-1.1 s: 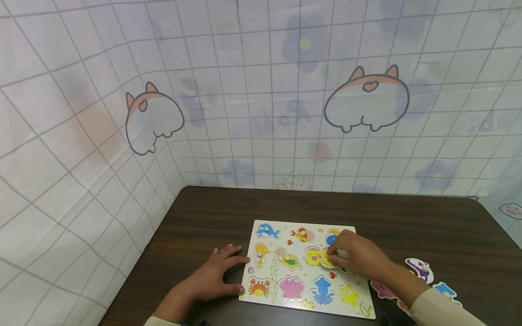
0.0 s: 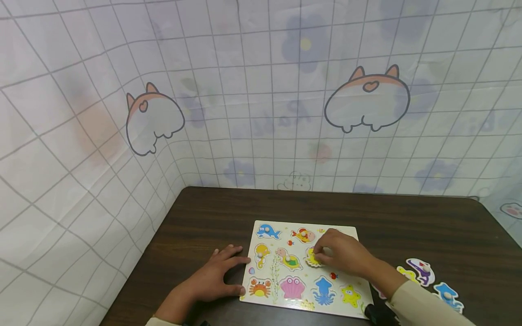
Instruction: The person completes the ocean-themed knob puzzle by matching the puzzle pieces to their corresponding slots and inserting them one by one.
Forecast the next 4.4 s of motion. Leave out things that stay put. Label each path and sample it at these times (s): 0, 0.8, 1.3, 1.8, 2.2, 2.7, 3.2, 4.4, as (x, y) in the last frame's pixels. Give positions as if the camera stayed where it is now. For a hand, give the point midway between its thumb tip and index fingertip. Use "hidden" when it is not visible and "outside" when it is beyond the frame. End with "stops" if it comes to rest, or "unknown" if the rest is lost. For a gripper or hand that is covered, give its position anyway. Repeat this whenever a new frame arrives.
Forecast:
right hand: (312, 253) (309, 253) (312, 254) (321, 256) (331, 254) (347, 255) (364, 257) (394, 261)

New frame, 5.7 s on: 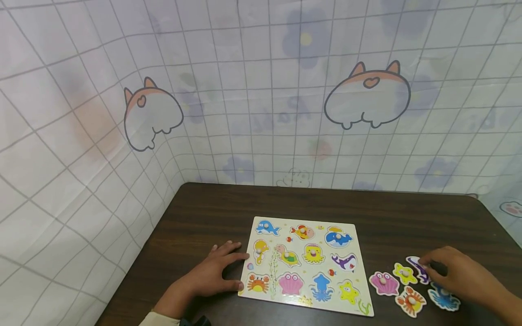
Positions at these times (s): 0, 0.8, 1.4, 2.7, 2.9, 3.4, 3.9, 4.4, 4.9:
purple whale puzzle piece: (419, 267) (413, 259) (392, 260) (355, 262) (351, 261) (345, 262) stops
right hand: (414, 266) (408, 263) (389, 264) (354, 264) (350, 263) (344, 262) (339, 263) (339, 263) (347, 265)

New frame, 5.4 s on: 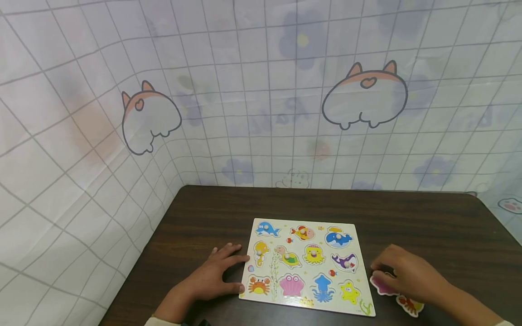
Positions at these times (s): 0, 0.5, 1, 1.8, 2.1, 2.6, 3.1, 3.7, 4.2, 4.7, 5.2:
orange crab puzzle piece: (411, 305) (411, 305) (411, 305) (412, 302) (412, 302) (407, 296) (389, 285) (367, 280) (353, 280) (339, 277) (329, 278)
right hand: (366, 270) (380, 277) (390, 285) (398, 300) (400, 299) (401, 297) (382, 286) (362, 280) (349, 280) (337, 277) (326, 277)

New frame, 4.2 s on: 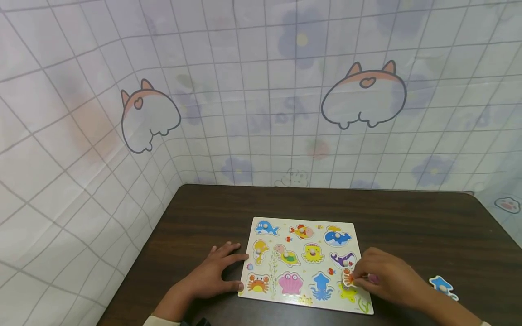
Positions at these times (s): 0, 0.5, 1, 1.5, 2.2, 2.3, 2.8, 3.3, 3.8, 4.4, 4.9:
orange crab puzzle piece: (352, 278) (338, 275) (328, 276) (316, 278) (300, 280) (298, 280) (288, 279) (280, 280) (272, 281) (262, 281) (256, 282)
right hand: (348, 278) (336, 276) (325, 276) (314, 278) (300, 278) (298, 278) (288, 277) (279, 277) (271, 277) (262, 278) (256, 278)

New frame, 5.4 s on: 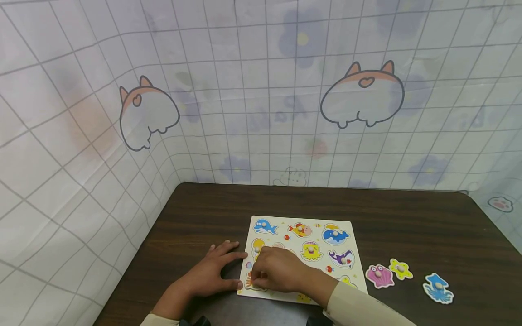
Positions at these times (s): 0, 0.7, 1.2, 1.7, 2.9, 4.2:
right hand: (253, 278) (257, 278) (268, 275) (289, 270) (324, 263) (361, 267)

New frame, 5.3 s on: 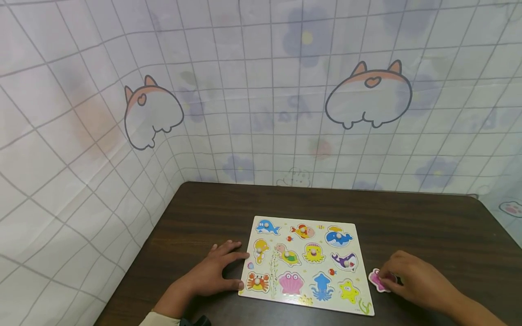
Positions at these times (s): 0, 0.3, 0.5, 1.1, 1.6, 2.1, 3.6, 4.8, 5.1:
pink shell puzzle piece: (381, 280) (378, 277) (374, 276) (358, 276) (345, 277) (336, 277) (311, 280) (292, 283) (290, 283)
right hand: (375, 278) (372, 276) (368, 274) (352, 274) (340, 275) (331, 274) (307, 276) (289, 278) (286, 278)

